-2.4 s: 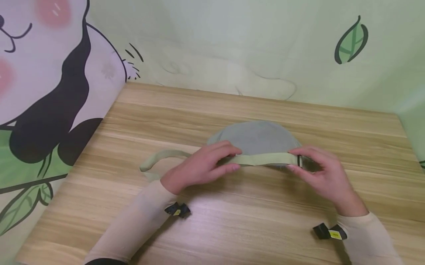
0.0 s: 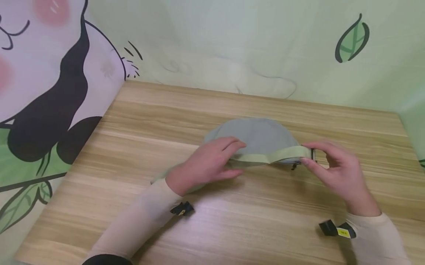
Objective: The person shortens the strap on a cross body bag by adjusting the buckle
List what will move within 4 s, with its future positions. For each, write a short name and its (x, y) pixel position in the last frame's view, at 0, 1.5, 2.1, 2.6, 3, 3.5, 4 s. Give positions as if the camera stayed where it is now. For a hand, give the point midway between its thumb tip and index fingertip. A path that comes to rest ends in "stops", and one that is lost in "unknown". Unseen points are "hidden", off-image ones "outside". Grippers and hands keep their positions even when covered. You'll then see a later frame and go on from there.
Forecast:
left hand: (239, 157) (208, 159) (198, 157) (190, 151) (192, 154) (188, 156) (191, 152)
right hand: (293, 152) (328, 148) (340, 156) (337, 161) (330, 160) stops

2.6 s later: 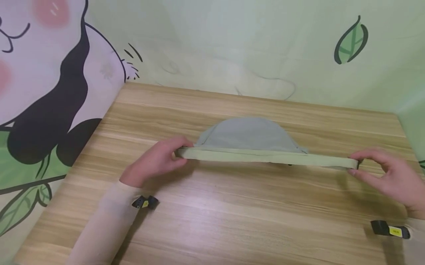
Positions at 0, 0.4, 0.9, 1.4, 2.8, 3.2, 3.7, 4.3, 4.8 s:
gray-green crossbody bag with strap: (248, 139) (248, 138) (247, 140) (244, 137) (240, 138) (243, 137) (252, 134) (249, 136) (244, 137)
left hand: (190, 153) (192, 156) (189, 158) (191, 153) (180, 150) (180, 151) (195, 151) (189, 150) (187, 150)
right hand: (337, 162) (330, 161) (330, 163) (328, 161) (330, 163) (328, 162) (337, 163) (334, 169) (322, 172)

